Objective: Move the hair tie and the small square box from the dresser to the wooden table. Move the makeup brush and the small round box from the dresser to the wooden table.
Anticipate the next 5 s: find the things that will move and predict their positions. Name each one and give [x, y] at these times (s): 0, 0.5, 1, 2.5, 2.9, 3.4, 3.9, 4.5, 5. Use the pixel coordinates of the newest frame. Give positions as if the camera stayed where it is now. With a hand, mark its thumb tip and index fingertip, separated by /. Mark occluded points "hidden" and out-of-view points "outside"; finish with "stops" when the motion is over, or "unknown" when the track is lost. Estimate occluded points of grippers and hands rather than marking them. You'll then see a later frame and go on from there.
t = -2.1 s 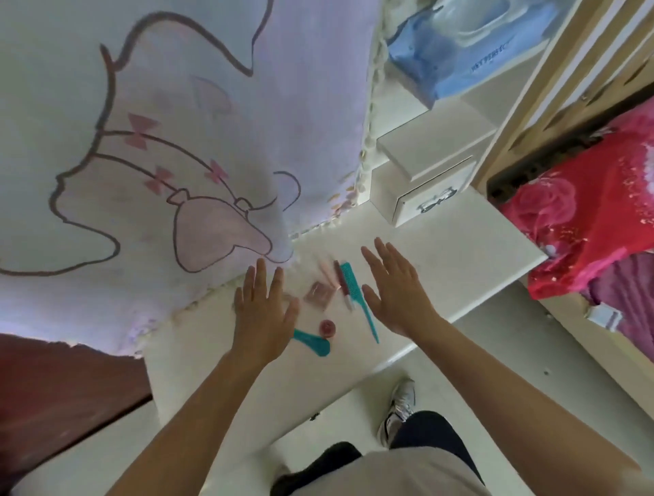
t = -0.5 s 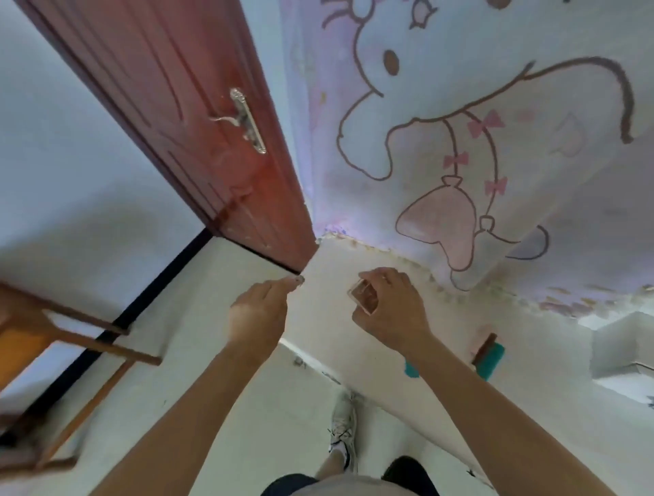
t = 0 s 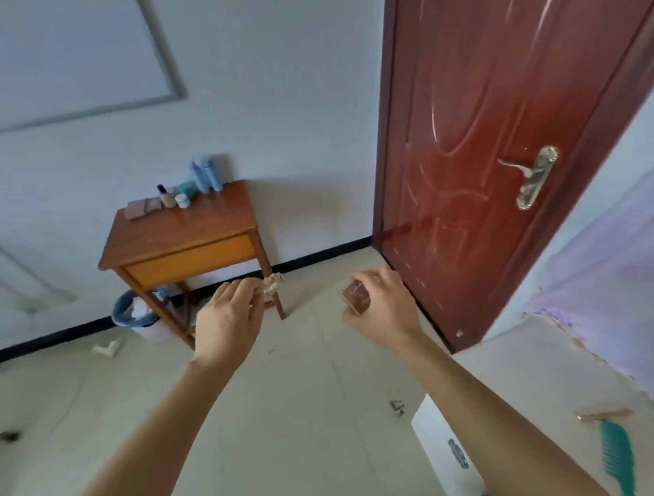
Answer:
cream scrunchie hair tie: [269, 285] [140, 256] [155, 190] [145, 219] stops
small square pink box: [356, 298] [207, 249] [202, 187] [166, 214] stops
left hand: [256, 294]/[256, 290] [123, 268]/[119, 268] [149, 198]/[151, 193] [139, 218]/[142, 216] [151, 160]/[154, 151] [249, 187]/[267, 165] [438, 309]/[473, 286] [640, 447]/outside [612, 458]/[635, 433]
right hand: [350, 312]/[354, 283] [201, 262]/[201, 237] [197, 192]/[198, 178] [163, 204]/[171, 201] [181, 165]/[195, 152] [267, 229]/[292, 212] [460, 388]/[531, 407] outside outside

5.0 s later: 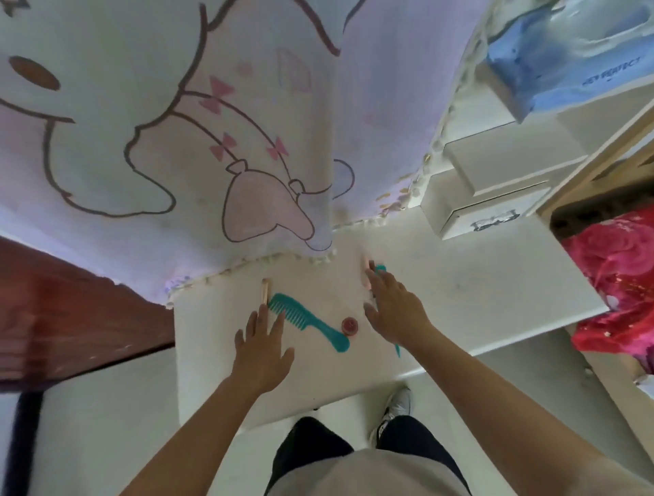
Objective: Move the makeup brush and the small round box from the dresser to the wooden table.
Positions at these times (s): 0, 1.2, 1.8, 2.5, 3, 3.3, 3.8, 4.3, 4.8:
slim gold makeup brush: [265, 292] [202, 270] outside hidden hidden hidden outside outside hidden
small round pink box: [349, 326] hidden outside hidden hidden hidden outside outside hidden
left hand: [292, 343]/[279, 308] [203, 302]/[186, 261] outside unknown
right hand: [365, 301]/[371, 265] [296, 263]/[293, 254] outside unknown

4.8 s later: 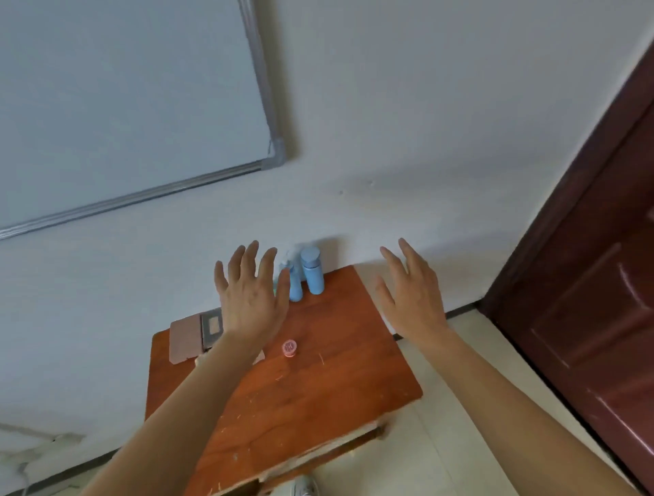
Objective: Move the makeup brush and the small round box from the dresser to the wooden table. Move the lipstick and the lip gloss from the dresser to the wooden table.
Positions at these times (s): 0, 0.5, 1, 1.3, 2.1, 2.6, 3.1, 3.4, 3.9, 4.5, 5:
left hand: [282, 270]/[270, 254] outside unknown
right hand: [380, 276]/[386, 250] outside unknown

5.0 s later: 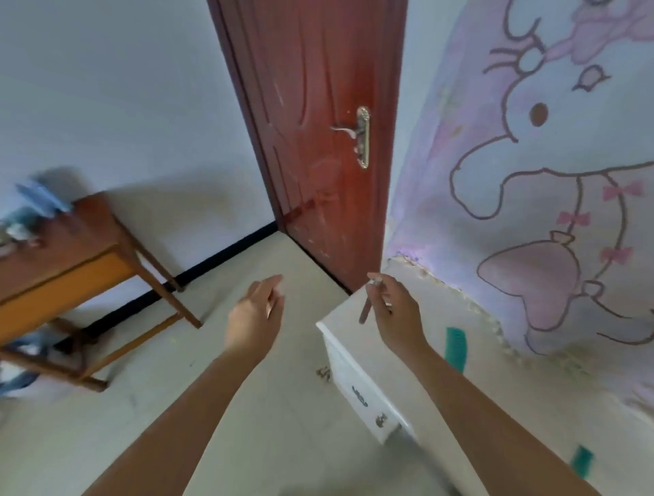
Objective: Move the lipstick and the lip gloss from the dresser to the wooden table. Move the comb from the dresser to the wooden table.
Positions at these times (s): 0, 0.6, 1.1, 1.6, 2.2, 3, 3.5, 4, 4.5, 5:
pale pink lipstick: [270, 305] outside outside outside outside [18, 249] stops
dark red lip gloss with white cap: [368, 304] [81, 317] [25, 260] outside [24, 226] [37, 238] stops
left hand: [279, 295]/[279, 277] outside outside outside outside outside outside [78, 142]/[100, 125] [93, 277]/[137, 254] [238, 349]/[283, 322]
right hand: [373, 285]/[365, 279] [31, 297]/[48, 294] outside outside [17, 223]/[18, 222] [14, 206]/[25, 204] [47, 143]/[56, 122] [97, 182]/[107, 164] [94, 356]/[94, 368] [256, 453]/[293, 479]

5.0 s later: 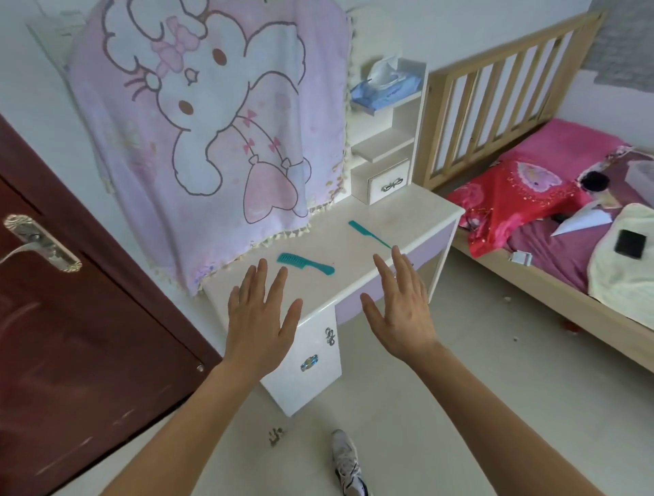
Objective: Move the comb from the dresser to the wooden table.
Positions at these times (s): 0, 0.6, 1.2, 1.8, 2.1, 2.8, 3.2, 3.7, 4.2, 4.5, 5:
teal wide-tooth comb: [306, 263] [306, 263] [300, 255] [301, 260] [292, 246] [262, 291] outside outside hidden hidden hidden
teal rat-tail comb: [368, 233] [368, 233] [364, 228] [357, 233] [346, 218] [286, 243] [218, 477] outside hidden hidden hidden
left hand: [295, 300]/[280, 268] [341, 239]/[332, 229] [327, 249]/[313, 251] [321, 264]/[309, 265] [302, 254]/[302, 254] [284, 288]/[277, 291] outside outside unknown
right hand: [366, 294]/[379, 256] [385, 228]/[391, 205] [373, 229]/[367, 220] [367, 236]/[365, 234] [354, 220]/[352, 220] [291, 252]/[288, 247] [232, 475]/[221, 472] outside unknown

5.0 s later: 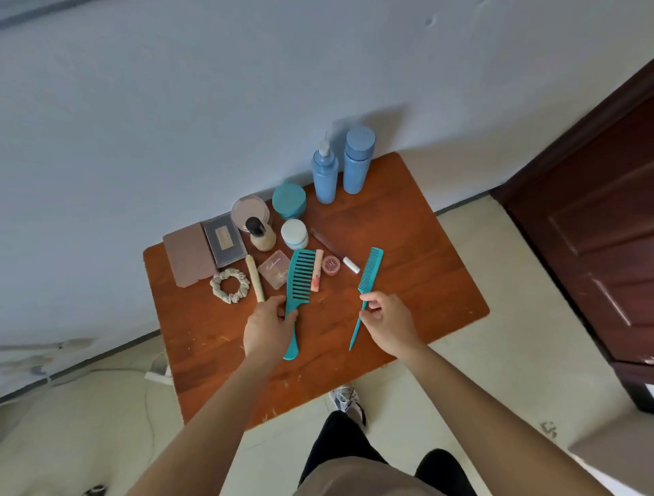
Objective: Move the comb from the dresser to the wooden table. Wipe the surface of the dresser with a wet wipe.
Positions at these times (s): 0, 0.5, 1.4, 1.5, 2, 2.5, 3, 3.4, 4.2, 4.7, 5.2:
teal rat-tail comb: [366, 291] [380, 319] hidden hidden hidden hidden hidden hidden hidden hidden hidden
left hand: [294, 305]/[282, 293] [388, 280]/[379, 246] unknown
right hand: [361, 310]/[360, 296] [486, 332]/[501, 305] unknown

